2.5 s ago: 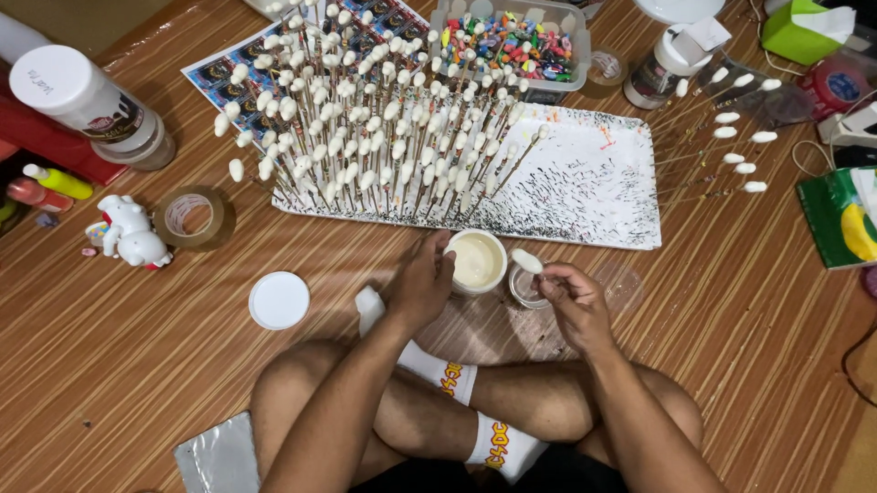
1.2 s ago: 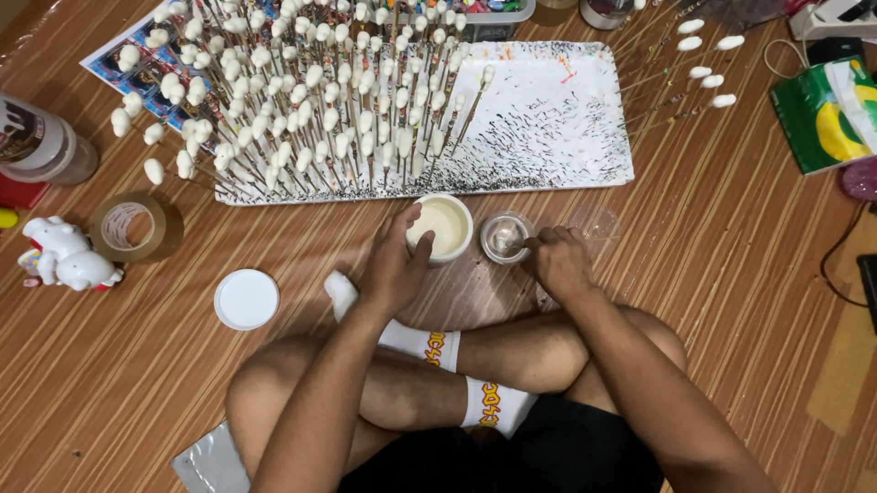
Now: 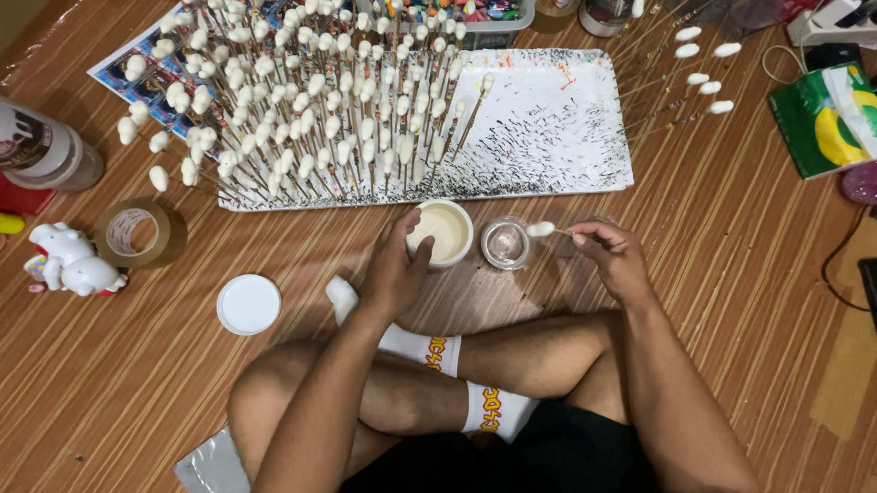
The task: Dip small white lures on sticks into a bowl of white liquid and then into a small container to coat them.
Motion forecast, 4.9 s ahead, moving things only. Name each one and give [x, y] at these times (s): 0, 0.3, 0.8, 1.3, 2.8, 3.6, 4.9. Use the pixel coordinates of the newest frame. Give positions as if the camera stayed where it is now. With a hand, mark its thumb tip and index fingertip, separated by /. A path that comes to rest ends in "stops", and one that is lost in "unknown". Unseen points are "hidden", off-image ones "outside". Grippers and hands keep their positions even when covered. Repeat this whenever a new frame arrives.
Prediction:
white lure on a stick: [569, 233] [554, 239] [556, 242] [556, 255] [563, 255] [735, 142] [715, 133]
left hand: [429, 244]/[417, 214] [431, 240]/[417, 212] [431, 245]/[418, 214] [431, 244]/[416, 214] [443, 239]/[433, 204] [518, 204]/[527, 166] [526, 204]/[528, 170]
right hand: [567, 240]/[564, 229] [559, 249]/[556, 245] [557, 250]/[552, 245] [556, 259]/[552, 252] [549, 262]/[546, 257] [692, 154]/[698, 151] [682, 147]/[684, 147]

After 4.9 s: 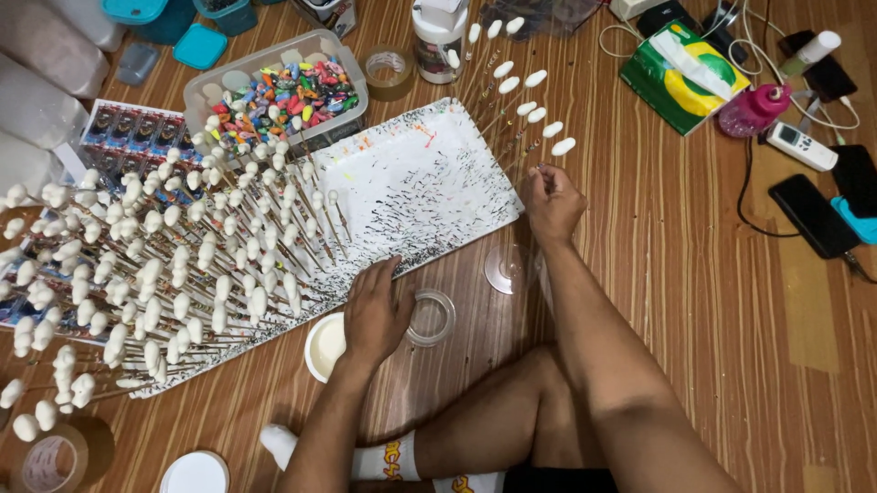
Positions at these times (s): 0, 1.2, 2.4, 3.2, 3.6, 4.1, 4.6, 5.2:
white lure on a stick: [543, 163] [525, 176] stops
white lure on a stick: hidden hidden [288, 242] [363, 416] [329, 348] [347, 345] stops
left hand: [410, 292]/[398, 259] [343, 389]/[301, 347] [335, 399]/[297, 351] [275, 398]/[284, 374] [278, 370]/[279, 347] [297, 370]/[292, 348] [303, 371]/[296, 346] [305, 373]/[299, 348]
right hand: [537, 171]/[539, 171] [314, 263]/[305, 243] [281, 242]/[282, 222] [357, 365]/[336, 361] [407, 335]/[390, 322] [357, 344]/[380, 356] [357, 339]/[371, 345] [355, 341]/[372, 351]

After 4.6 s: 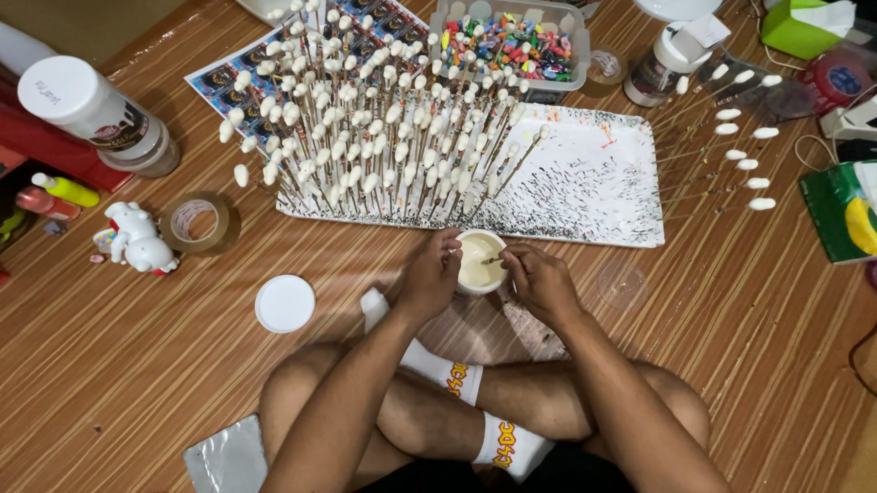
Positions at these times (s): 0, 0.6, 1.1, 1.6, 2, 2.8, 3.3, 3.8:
white lure on a stick: [499, 259] [501, 258] [508, 258] [514, 269] [502, 278] [518, 274] stops
left hand: [457, 255]/[456, 234] [457, 258]/[457, 238] [487, 297]/[492, 295] [493, 275]/[508, 274] [500, 280]/[510, 279] [455, 270]/[451, 249] [464, 284]/[452, 246] [462, 282]/[455, 245]
right hand: [509, 257]/[513, 270] [514, 256]/[517, 273] [521, 255]/[517, 264] [557, 279]/[541, 276] [521, 337]/[515, 316] [531, 293]/[522, 277] [527, 294]/[519, 279] [536, 289]/[528, 275]

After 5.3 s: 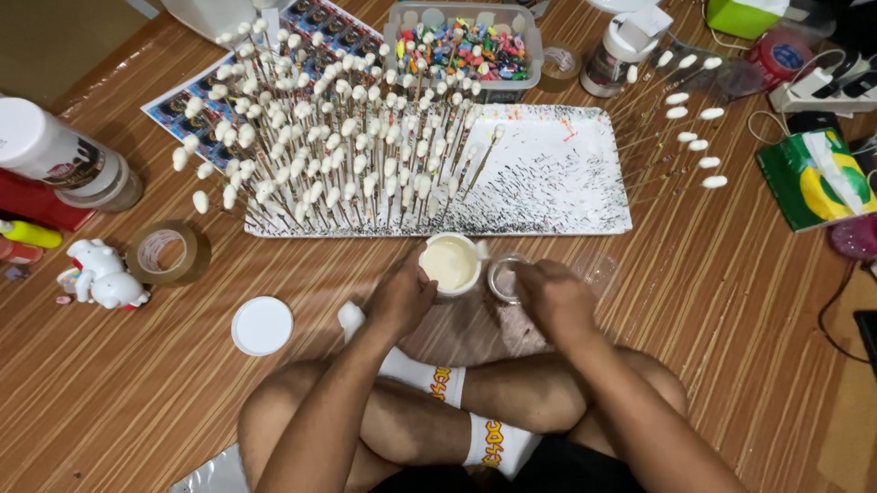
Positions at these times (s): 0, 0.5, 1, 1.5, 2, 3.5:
white lure on a stick: [508, 268] [526, 287] [524, 291] [527, 289] [552, 282] [549, 282]
left hand: [433, 287]/[421, 250] [432, 286]/[421, 248] [433, 287]/[422, 249] [433, 287]/[421, 248] [441, 285]/[434, 242] [476, 285]/[471, 243]
right hand: [520, 278]/[516, 272] [534, 304]/[536, 295] [532, 304]/[533, 298] [533, 303]/[536, 298] [560, 295]/[553, 285] [553, 290]/[550, 287]

